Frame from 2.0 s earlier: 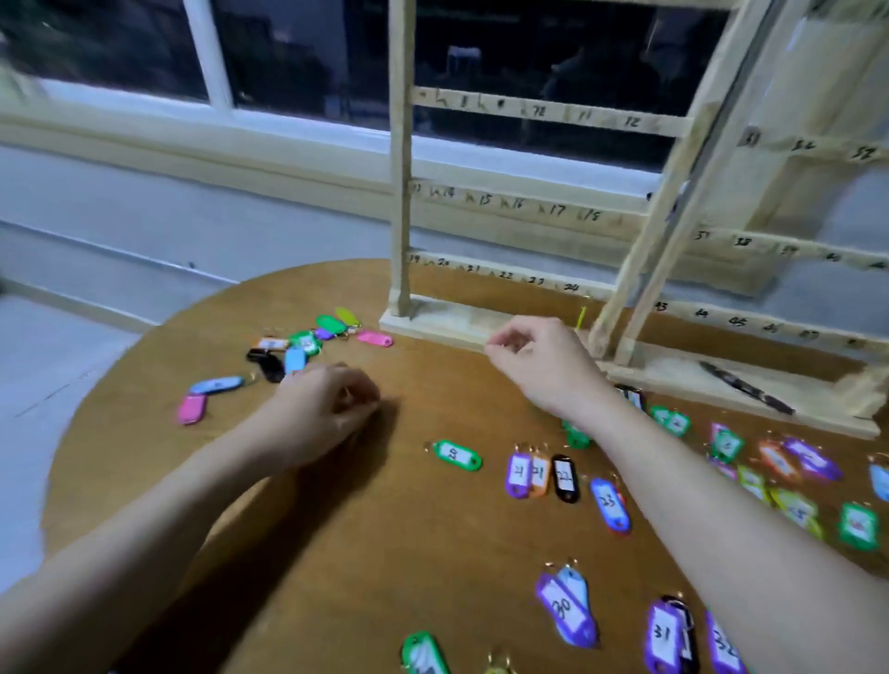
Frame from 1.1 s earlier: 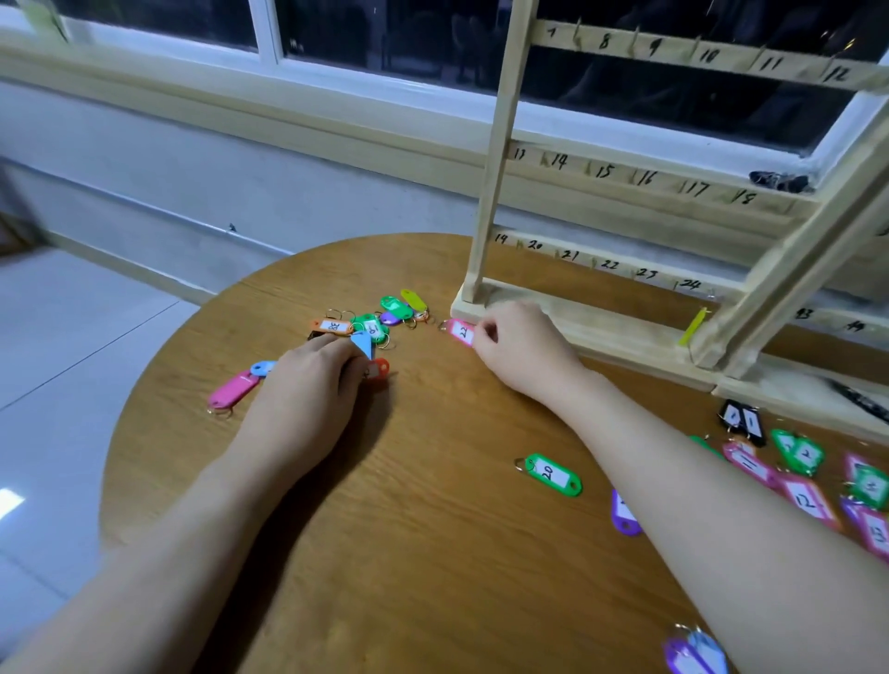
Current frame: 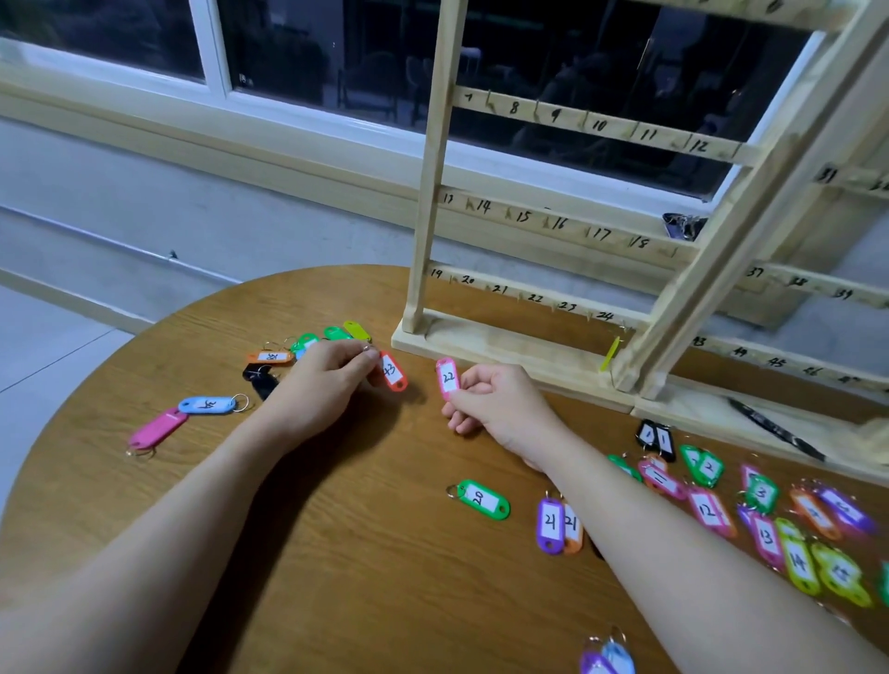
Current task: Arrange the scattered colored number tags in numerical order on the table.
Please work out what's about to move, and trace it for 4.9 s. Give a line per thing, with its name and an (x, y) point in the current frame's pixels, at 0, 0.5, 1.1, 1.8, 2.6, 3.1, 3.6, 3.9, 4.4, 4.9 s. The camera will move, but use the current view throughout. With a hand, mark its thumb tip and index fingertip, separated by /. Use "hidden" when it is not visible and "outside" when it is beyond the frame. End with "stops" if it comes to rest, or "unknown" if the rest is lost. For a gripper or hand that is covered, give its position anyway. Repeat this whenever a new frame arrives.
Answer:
red number tag 43: (390, 371) (428, 403) (647, 482) (774, 601) outside outside outside outside outside outside
pink number tag 22: (447, 378) (548, 394) (869, 559) outside outside outside outside outside outside outside
left hand: (376, 348)/(378, 386) (411, 386)/(423, 397) (641, 454)/(651, 475) (778, 575)/(806, 586) outside outside outside outside outside outside
right hand: (452, 398)/(450, 404) (545, 401)/(534, 416) (871, 551)/(870, 583) outside outside outside outside outside outside outside

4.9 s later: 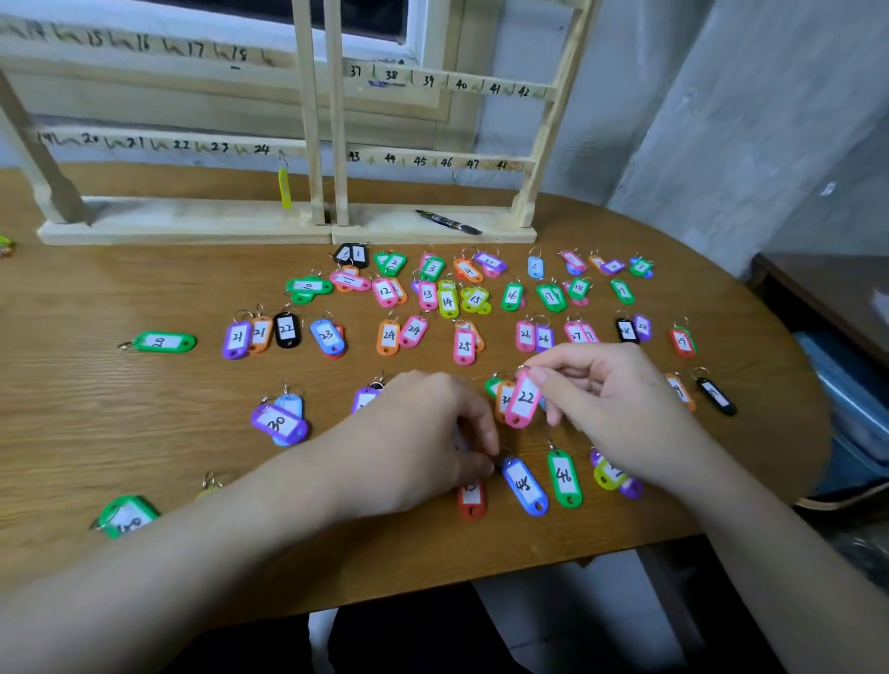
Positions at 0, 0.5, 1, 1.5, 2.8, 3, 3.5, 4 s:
pink number tag 22: (524, 397) (560, 370) (545, 338) (462, 317) (276, 328) stops
yellow number tag 45: outside outside outside outside outside outside outside (23, 254)
left hand: (496, 463)/(495, 454) (477, 400)/(482, 402) (421, 317)/(438, 322) (364, 296)/(371, 293) outside outside outside outside
right hand: (532, 371)/(518, 379) (571, 351)/(567, 359) (555, 323)/(555, 323) (468, 295)/(466, 300) (180, 271)/(183, 282) (72, 258)/(74, 263) outside (12, 241)/(18, 253)

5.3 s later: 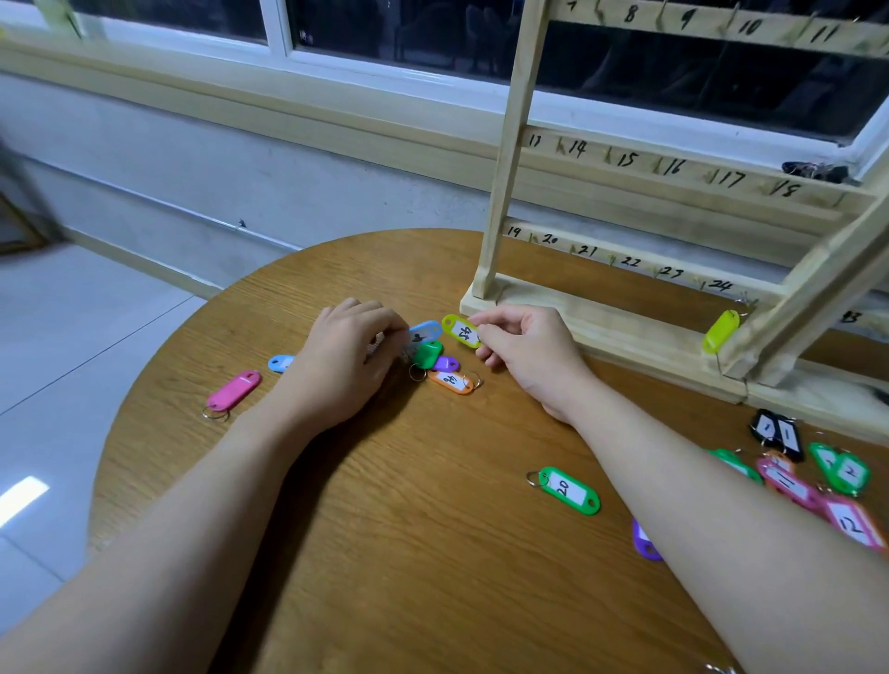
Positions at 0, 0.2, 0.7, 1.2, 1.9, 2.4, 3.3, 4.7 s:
light blue number tag 40: (421, 333) (412, 327) (410, 334) (418, 342) (467, 350) (835, 490) outside outside
yellow number tag 45: (463, 331) (465, 329) (466, 333) (461, 342) (719, 393) outside outside hidden
left hand: (407, 333)/(406, 341) (395, 331)/(400, 334) (391, 320)/(396, 333) (394, 326)/(399, 341) (465, 348)/(468, 346) (858, 511)/(847, 526) outside outside
right hand: (485, 328)/(468, 320) (476, 339)/(468, 322) (482, 323)/(465, 322) (470, 322)/(471, 320) (717, 383)/(719, 356) outside outside unknown

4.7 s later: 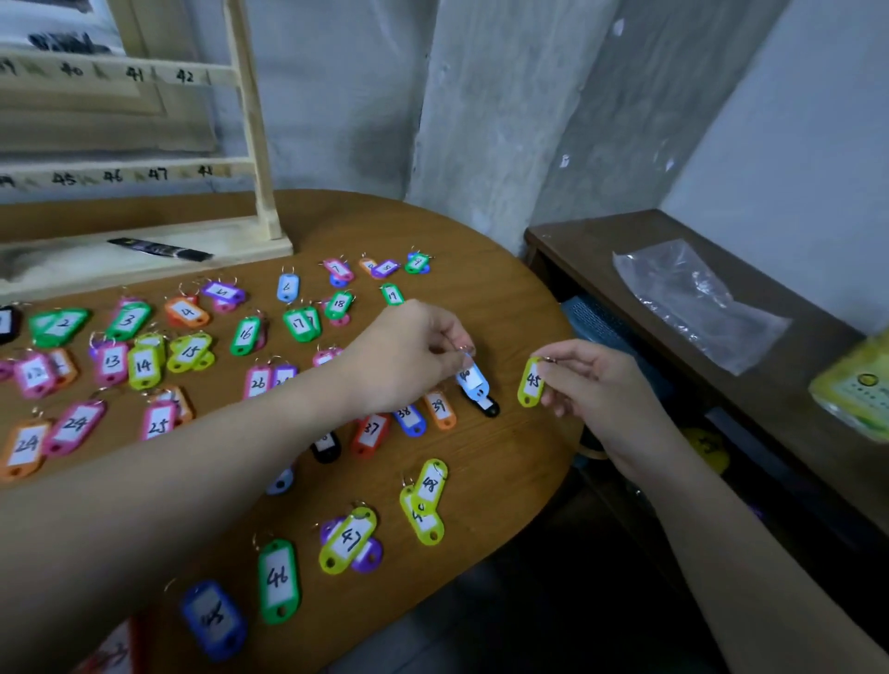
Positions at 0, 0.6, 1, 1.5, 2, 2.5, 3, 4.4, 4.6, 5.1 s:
light blue number tag 40: (471, 378) (309, 435) (220, 514) (43, 598) outside outside outside stops
yellow number tag 45: (532, 381) (415, 457) (299, 569) (207, 621) (192, 644) stops
left hand: (469, 358)/(471, 358) (311, 420)/(310, 414) (210, 502)/(213, 498) (8, 587)/(17, 589) outside outside outside outside outside outside
right hand: (537, 369)/(529, 363) (417, 435)/(412, 427) (305, 532)/(294, 537) (201, 584)/(198, 582) outside outside outside outside outside outside

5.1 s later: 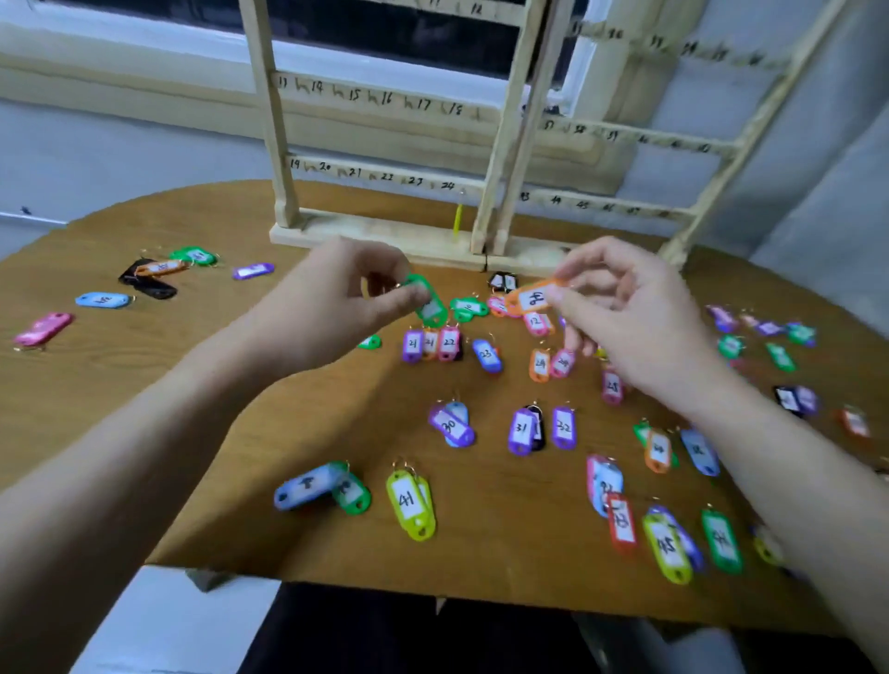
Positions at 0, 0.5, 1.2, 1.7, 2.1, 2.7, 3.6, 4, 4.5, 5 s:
green number tag 36: (426, 302) (640, 452) (647, 439) (585, 421) (519, 414) (460, 394) (603, 374) (720, 405) (746, 439) (736, 450)
orange number tag 46: (533, 297) (748, 470) (746, 547) (724, 564) stops
left hand: (427, 289)/(416, 307) (632, 426)/(627, 439) (637, 408)/(646, 412) (579, 392)/(583, 395) (515, 389)/(517, 390) (454, 374)/(454, 374) (589, 359)/(589, 355) (711, 386)/(703, 385) (747, 416)/(741, 416) (689, 367)/(694, 371)
right hand: (549, 293)/(559, 280) (765, 449)/(758, 437) (754, 523)/(756, 526) (718, 498)/(723, 500) (636, 445)/(638, 450) (549, 410)/(550, 417) (691, 397)/(690, 402) (804, 422)/(803, 433) (843, 446)/(839, 460) (780, 396)/(775, 409)

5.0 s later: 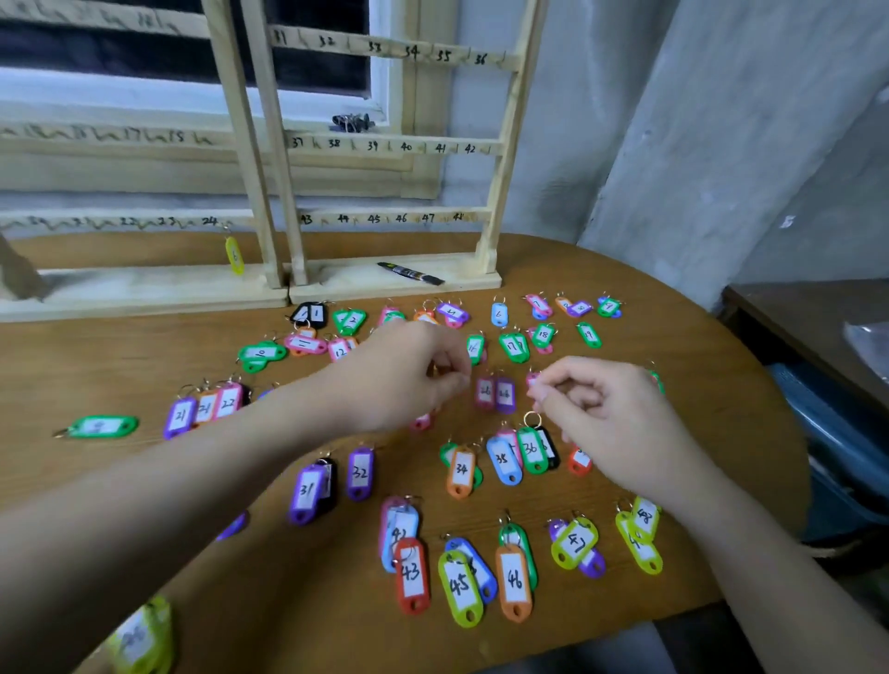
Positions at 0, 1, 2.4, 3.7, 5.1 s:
light blue number tag 39: hidden outside outside outside (256, 651)
purple number tag 44: hidden outside (55, 388) (483, 535) (438, 500)
left hand: (465, 378)/(468, 381) outside outside (348, 581)/(351, 597) (330, 544)/(333, 557)
right hand: (541, 391)/(536, 406) outside (94, 389)/(86, 426) (494, 505)/(494, 531) (447, 468)/(448, 495)

